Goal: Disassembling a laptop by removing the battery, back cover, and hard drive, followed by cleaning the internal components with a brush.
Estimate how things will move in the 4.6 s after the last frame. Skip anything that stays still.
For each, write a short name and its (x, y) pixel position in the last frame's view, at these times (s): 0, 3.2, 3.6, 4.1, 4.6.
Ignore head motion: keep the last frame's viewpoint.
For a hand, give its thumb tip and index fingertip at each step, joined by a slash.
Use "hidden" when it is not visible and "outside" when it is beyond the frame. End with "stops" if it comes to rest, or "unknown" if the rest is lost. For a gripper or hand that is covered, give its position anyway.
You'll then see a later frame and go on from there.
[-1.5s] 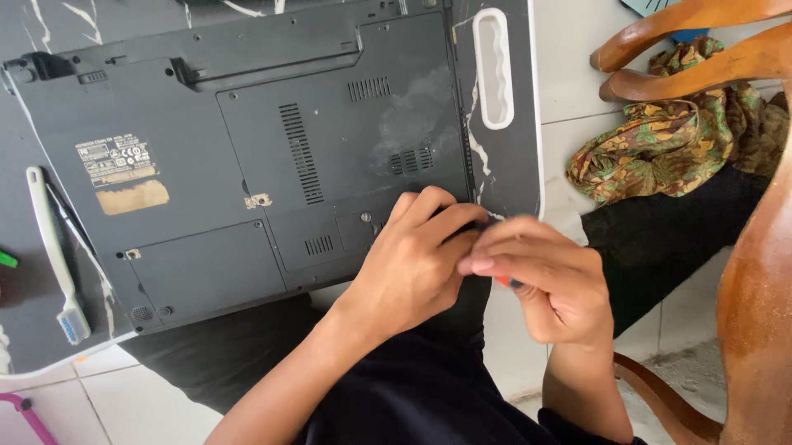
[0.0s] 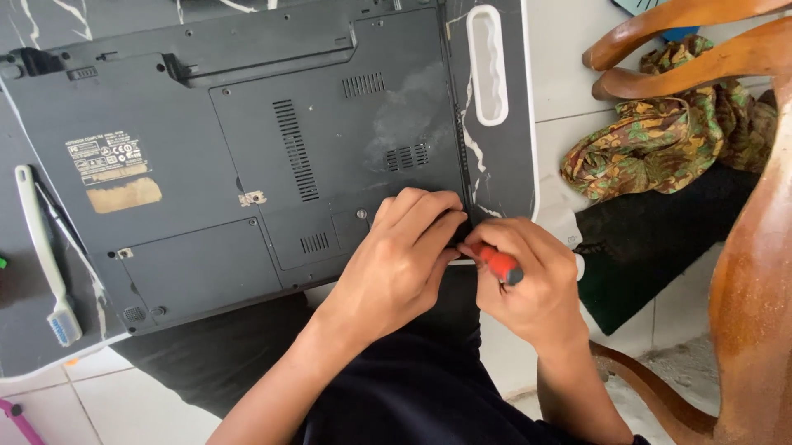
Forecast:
red-handled screwdriver: (497, 261) hidden (66, 219) outside outside
thin metal precision screwdriver: hidden (520, 253) (551, 233) (554, 223) (510, 176)
left hand: (452, 240)/(467, 213) (56, 278)/(67, 265) (89, 268)/(52, 236) (72, 259)/(41, 235) (40, 284)/(14, 264)
right hand: (490, 225)/(469, 240) (499, 250)/(521, 244) (530, 244)/(547, 236) (541, 236)/(557, 224) (505, 204)/(514, 177)

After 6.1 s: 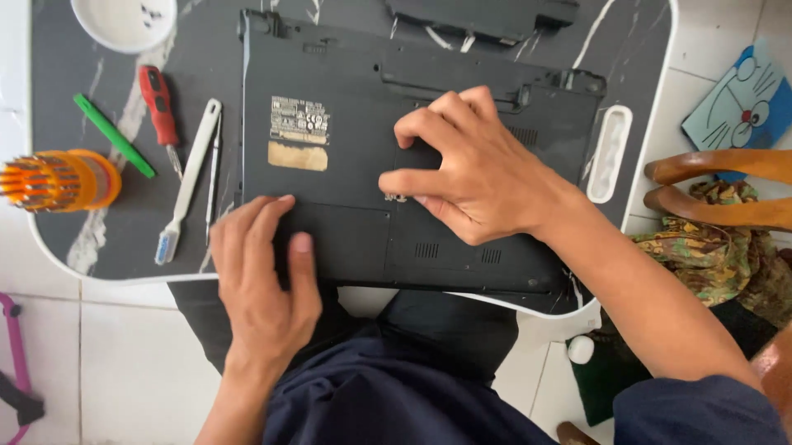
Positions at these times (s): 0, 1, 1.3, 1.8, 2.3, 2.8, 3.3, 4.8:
large vented black back cover: (483, 198) (482, 191) (485, 190) (489, 193) (487, 188) (500, 187) (479, 192) (653, 22)
long black laptop battery: (483, 16) (483, 16) (483, 16) (483, 16) (483, 16) (483, 16) (483, 16) (440, 3)
left hand: (308, 239)/(291, 201) (300, 226)/(292, 187) (325, 229)/(320, 200) (452, 248)/(399, 190) (424, 251)/(348, 174) (421, 238)/(379, 178) (398, 231)/(387, 193) (422, 24)/outside
right hand: (423, 187)/(395, 185) (392, 190)/(391, 183) (399, 184)/(396, 181) (530, 138)/(525, 109) (414, 191)/(393, 174) (382, 186)/(395, 175) (455, 132)/(449, 110) (725, 51)/(723, 11)

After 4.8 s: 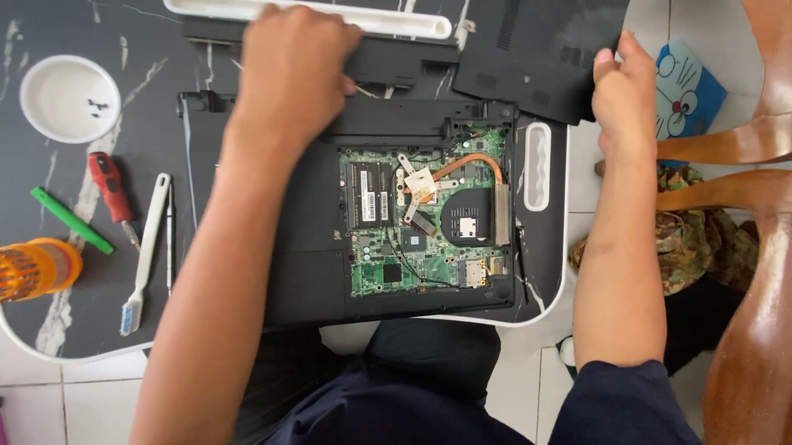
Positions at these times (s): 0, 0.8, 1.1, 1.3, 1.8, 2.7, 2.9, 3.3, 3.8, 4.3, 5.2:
large vented black back cover: (544, 43) (520, 52) (495, 56) stops
small black hard drive cover: (297, 284) (297, 284) (297, 284) (297, 284) (297, 284) (297, 284) (297, 284) (278, 296) (274, 284) (270, 287) (361, 191)
long black laptop battery: (346, 57) (301, 60) stops
left hand: (335, 76)/(337, 50) (294, 163)/(285, 100) (245, 274)/(233, 258) (283, 302)/(255, 276) (318, 314)/(263, 247) (253, 329)/(179, 296) (254, 324)/(183, 299) (230, 321)/(179, 298) (216, 328)/(197, 304) (221, 328)/(195, 303) (238, 309)/(221, 286)
right hand: (607, 60)/(597, 28) (599, 40)/(601, 21) (531, 176)/(549, 145) (475, 260)/(480, 238) (409, 308)/(417, 280) (259, 330)/(217, 286) (272, 318)/(197, 283) (248, 255)/(215, 272) (222, 316)/(198, 284) (223, 323)/(201, 279) (345, 168)/(326, 124)

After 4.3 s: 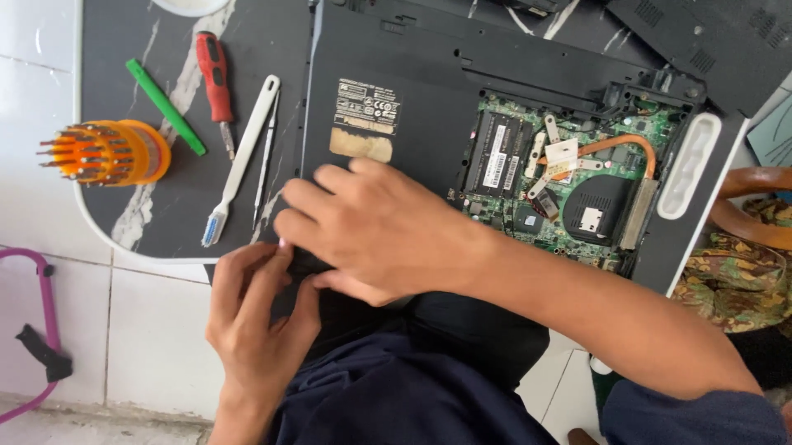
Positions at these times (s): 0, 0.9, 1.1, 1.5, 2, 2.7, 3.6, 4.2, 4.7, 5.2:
small black hard drive cover: (353, 241) (485, 162) (468, 162) (455, 167) (635, 91) (745, 29) (760, 101) stops
left hand: (305, 276)/(289, 247) (342, 267)/(331, 239) (360, 267)/(344, 231) (392, 207)/(381, 156) (391, 207)/(381, 148) (377, 206)/(371, 149) (342, 256)/(315, 237) (355, 271)/(307, 237) (352, 269)/(309, 239) (415, 295)/(390, 262)
right hand: (318, 276)/(311, 226) (499, 135)/(505, 77) (477, 176)/(506, 112) (443, 222)/(484, 156) (613, 135)/(679, 64) (731, 111)/(780, 14) (538, 306)/(566, 282) (547, 295)/(572, 280) (555, 296)/(569, 293) (557, 303)/(578, 284)

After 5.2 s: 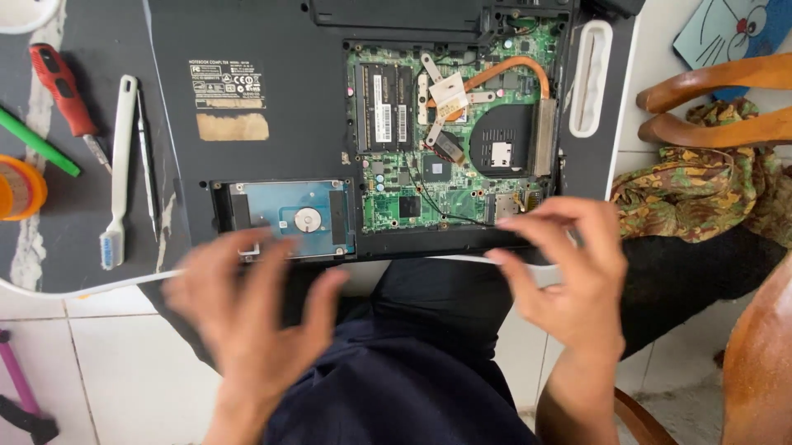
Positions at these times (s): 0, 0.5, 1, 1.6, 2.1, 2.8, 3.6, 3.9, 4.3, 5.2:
thin metal precision screwdriver: hidden hidden hidden hidden (539, 262) (501, 286) (590, 180) (574, 177) stops
slim metal pry tool: (146, 161) (146, 161) (146, 161) (146, 161) (146, 161) (146, 161) (146, 161) (166, 201) (116, 203) (539, 268)
left hand: (340, 269)/(301, 240) (454, 251)/(451, 210) (454, 246)/(454, 215) (453, 246)/(451, 217) (451, 248)/(450, 217) (444, 250)/(440, 215) (138, 230)/(134, 215) (152, 248)/(152, 235) (140, 290)/(150, 260) (440, 252)/(427, 220)
right hand: (490, 248)/(504, 223) (478, 245)/(476, 220) (581, 217)/(598, 200) (588, 236)/(606, 218) (499, 248)/(513, 254) (472, 250)/(483, 254) (566, 208)/(593, 171) (564, 209)/(583, 175) (578, 205)/(594, 184) (518, 260)/(525, 262)

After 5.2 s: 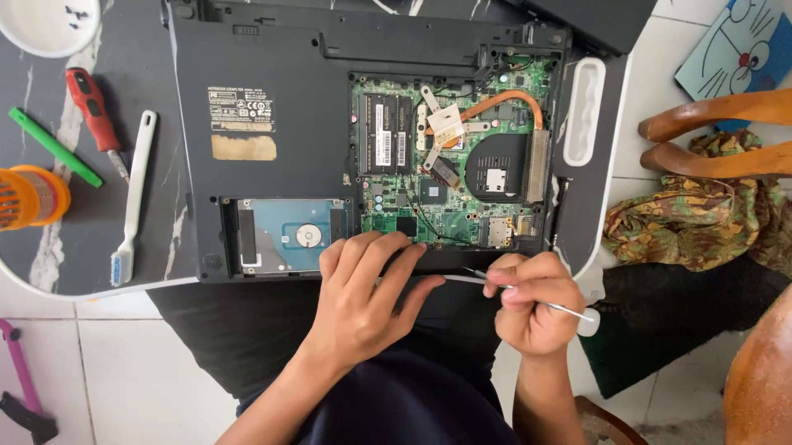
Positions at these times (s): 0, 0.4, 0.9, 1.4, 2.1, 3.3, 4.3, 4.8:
slim metal pry tool: (530, 295) (514, 308) (494, 332) (513, 281) (517, 307) (516, 256) (495, 331) (506, 285)
right hand: (510, 287)/(516, 289) (492, 315)/(484, 299) (475, 316)/(475, 295) (502, 285)/(484, 279) (509, 321)/(488, 300) (514, 262)/(487, 267) (475, 309)/(473, 319) (489, 288)/(470, 284)

